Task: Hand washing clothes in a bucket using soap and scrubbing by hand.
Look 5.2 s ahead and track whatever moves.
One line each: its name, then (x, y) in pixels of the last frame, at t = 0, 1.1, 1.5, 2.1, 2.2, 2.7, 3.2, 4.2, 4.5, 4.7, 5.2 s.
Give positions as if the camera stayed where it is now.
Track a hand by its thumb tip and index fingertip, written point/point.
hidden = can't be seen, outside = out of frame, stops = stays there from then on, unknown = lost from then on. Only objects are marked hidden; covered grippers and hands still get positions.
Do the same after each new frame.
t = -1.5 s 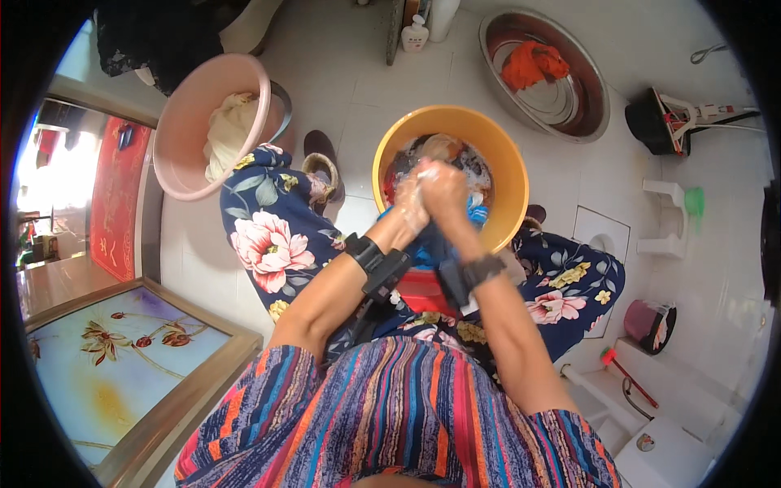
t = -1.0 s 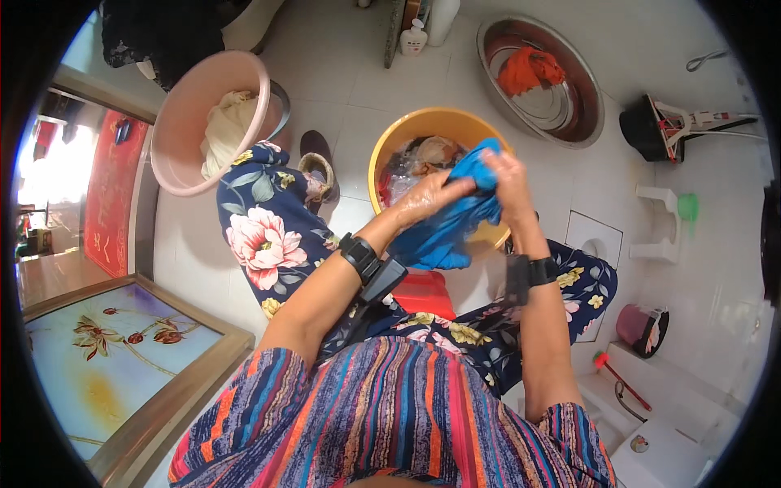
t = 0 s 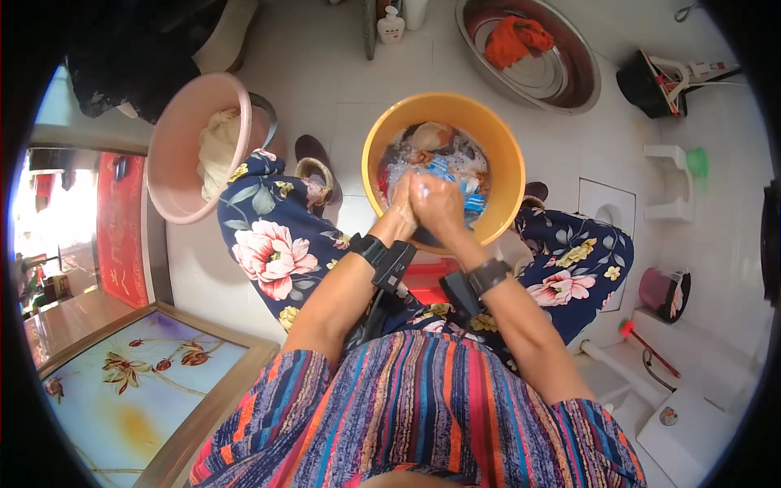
bright blue garment: (449, 185) (461, 171) (470, 167) (445, 200) (438, 202) (451, 197) (459, 180) (455, 193) (446, 197) (448, 194) (498, 169)
left hand: (420, 171)/(427, 174) (460, 144)/(438, 134) (439, 135)/(444, 131) (430, 164)/(446, 167) (421, 167)/(435, 168) (451, 157)/(466, 164) (445, 160)/(443, 152) (422, 159)/(434, 164) (423, 135)/(441, 148) (450, 125)/(462, 128) (468, 131)/(486, 130)
right hand: (413, 180)/(418, 188) (484, 142)/(477, 134) (515, 140)/(512, 121) (435, 154)/(443, 158) (429, 160)/(438, 165) (464, 153)/(466, 147) (479, 146)/(476, 141) (426, 166)/(428, 175) (436, 149)/(441, 159) (450, 155)/(453, 154) (547, 138)/(543, 123)

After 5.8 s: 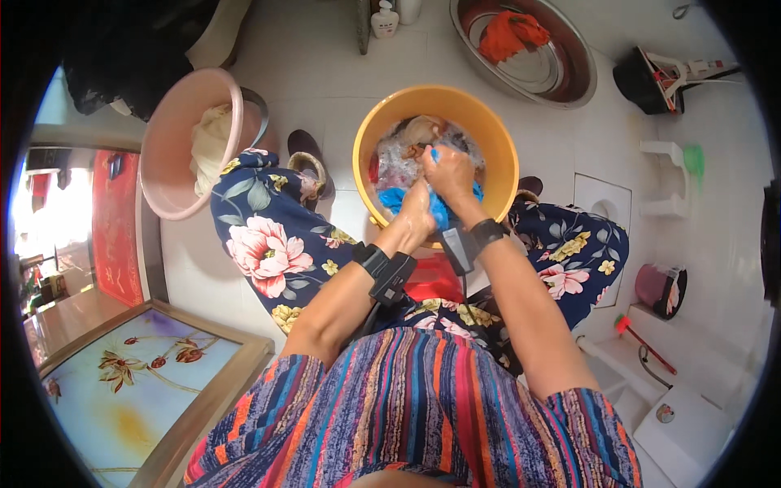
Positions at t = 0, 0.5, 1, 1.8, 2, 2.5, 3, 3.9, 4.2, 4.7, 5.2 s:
bright blue garment: (433, 203) (440, 202) (441, 183) (439, 187) (440, 200) (445, 194) (438, 178) (431, 165) (427, 158) (422, 180) (430, 177)
left hand: (432, 167)/(446, 169) (445, 170)/(457, 175) (443, 157)/(440, 150) (410, 167)/(423, 176) (423, 174)/(436, 177) (443, 168)/(447, 177) (437, 167)/(448, 168) (419, 159)/(431, 152) (426, 152)/(434, 149) (434, 177)/(438, 171) (407, 177)/(421, 183)
right hand: (422, 149)/(430, 159) (443, 154)/(450, 162) (469, 160)/(463, 149) (405, 173)/(410, 179) (425, 156)/(432, 163) (446, 153)/(453, 162) (482, 121)/(472, 129) (443, 196)/(444, 151) (452, 151)/(447, 134) (404, 172)/(404, 162) (411, 183)/(417, 189)

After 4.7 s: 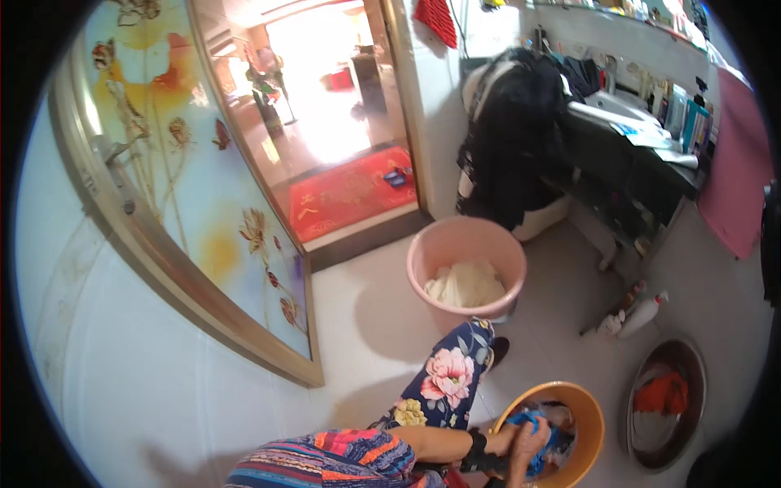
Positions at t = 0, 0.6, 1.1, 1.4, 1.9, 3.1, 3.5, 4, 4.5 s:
bright blue garment: (532, 437) (535, 440) (540, 444) (548, 441) (530, 431) (534, 419) (523, 418) (540, 440) (545, 432)
left hand: (541, 441)/(545, 441) (524, 427)/(524, 438) (552, 424)/(555, 438) (548, 424)/(553, 429) (523, 425)/(530, 428) (531, 426)/(534, 435) (525, 431)/(526, 441) (552, 413)/(557, 432) (542, 419)/(547, 427)
right hand: (529, 423)/(535, 418) (527, 433)/(523, 438) (571, 446)/(560, 433) (577, 433)/(582, 430) (532, 420)/(530, 428) (538, 414)/(532, 425) (528, 424)/(520, 435) (567, 443)/(559, 433) (553, 434)/(559, 430)

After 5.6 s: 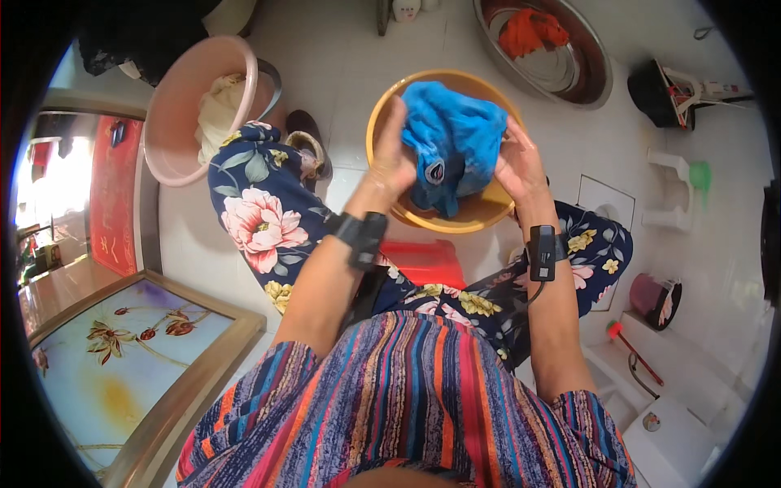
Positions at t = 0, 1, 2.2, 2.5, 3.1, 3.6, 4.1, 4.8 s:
bright blue garment: (450, 144) (444, 146) (440, 160) (437, 160) (421, 156) (427, 151) (450, 160) (421, 154)
left hand: (424, 108)/(456, 115) (417, 121)/(436, 119) (441, 147)/(455, 152) (417, 127)/(427, 128) (429, 141)/(441, 151) (432, 157)/(445, 163) (423, 111)/(454, 120) (402, 143)/(423, 151)
right hand: (505, 118)/(485, 111) (494, 160)/(491, 147) (458, 141)/(449, 150) (454, 169)/(449, 173) (402, 175)/(410, 178) (421, 163)/(426, 174) (469, 160)/(455, 155) (393, 177)/(409, 180)

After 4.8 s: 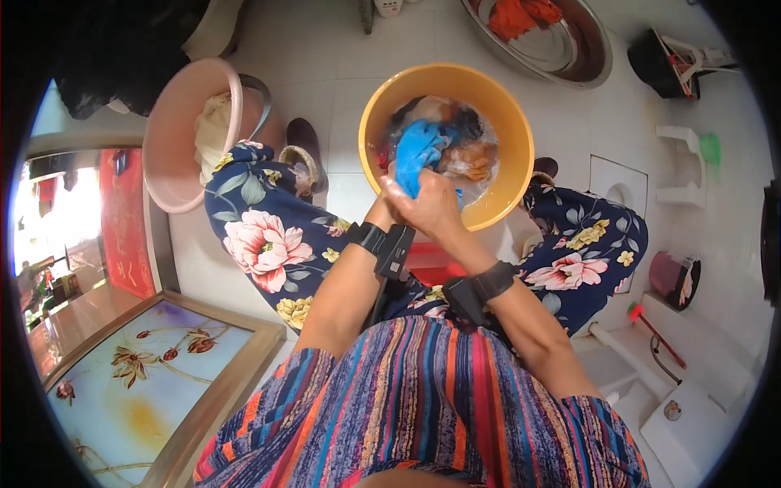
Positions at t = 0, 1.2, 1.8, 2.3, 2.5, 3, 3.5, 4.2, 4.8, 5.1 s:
bright blue garment: (419, 154) (460, 154) (424, 150) (466, 152) (468, 153) (432, 154) (434, 152) (460, 156) (428, 152) (418, 151)
left hand: (398, 144)/(421, 149) (409, 121)/(426, 122) (437, 159)/(452, 162) (454, 145)/(452, 145) (432, 127)/(446, 127) (444, 159)/(457, 160) (454, 156)/(466, 162) (416, 123)/(443, 126) (434, 152)/(449, 155) (425, 155)/(439, 157)
right hand: (391, 182)/(408, 182) (489, 135)/(479, 127) (421, 148)/(441, 165) (493, 146)/(489, 129) (494, 147)/(493, 134) (434, 140)/(455, 157) (447, 140)/(459, 153) (501, 136)/(494, 129) (428, 147)/(449, 159) (411, 170)/(428, 180)

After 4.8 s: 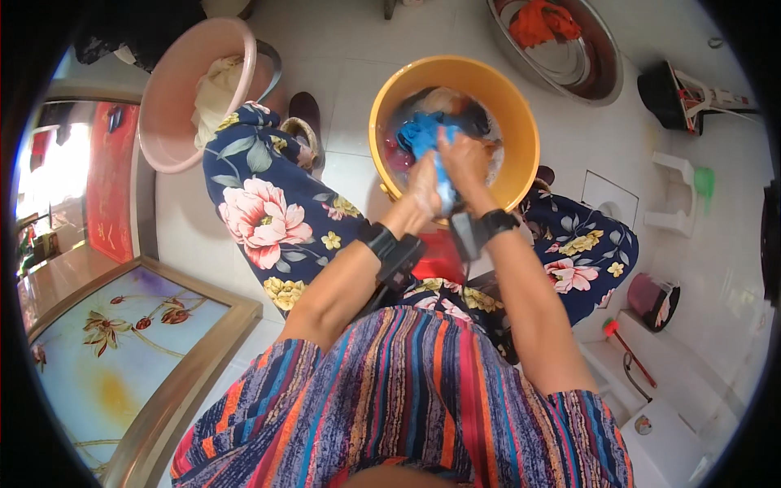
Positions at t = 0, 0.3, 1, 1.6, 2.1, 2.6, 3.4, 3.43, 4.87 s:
bright blue garment: (431, 144) (421, 141) (466, 154) (426, 140) (425, 145) (452, 150) (451, 140) (440, 143) (439, 135)
left hand: (436, 145)/(451, 149) (427, 146)/(440, 150) (436, 127)/(445, 127) (430, 149)/(443, 153) (434, 153)/(449, 157) (461, 143)/(462, 142) (440, 140)/(453, 143) (440, 141)/(453, 146) (406, 100)/(437, 101)
right hand: (433, 138)/(451, 154) (414, 159)/(428, 171) (513, 134)/(503, 133) (419, 138)/(431, 146) (434, 139)/(445, 148) (479, 144)/(471, 141) (480, 135)/(482, 122) (470, 135)/(473, 121) (473, 153)/(469, 151)

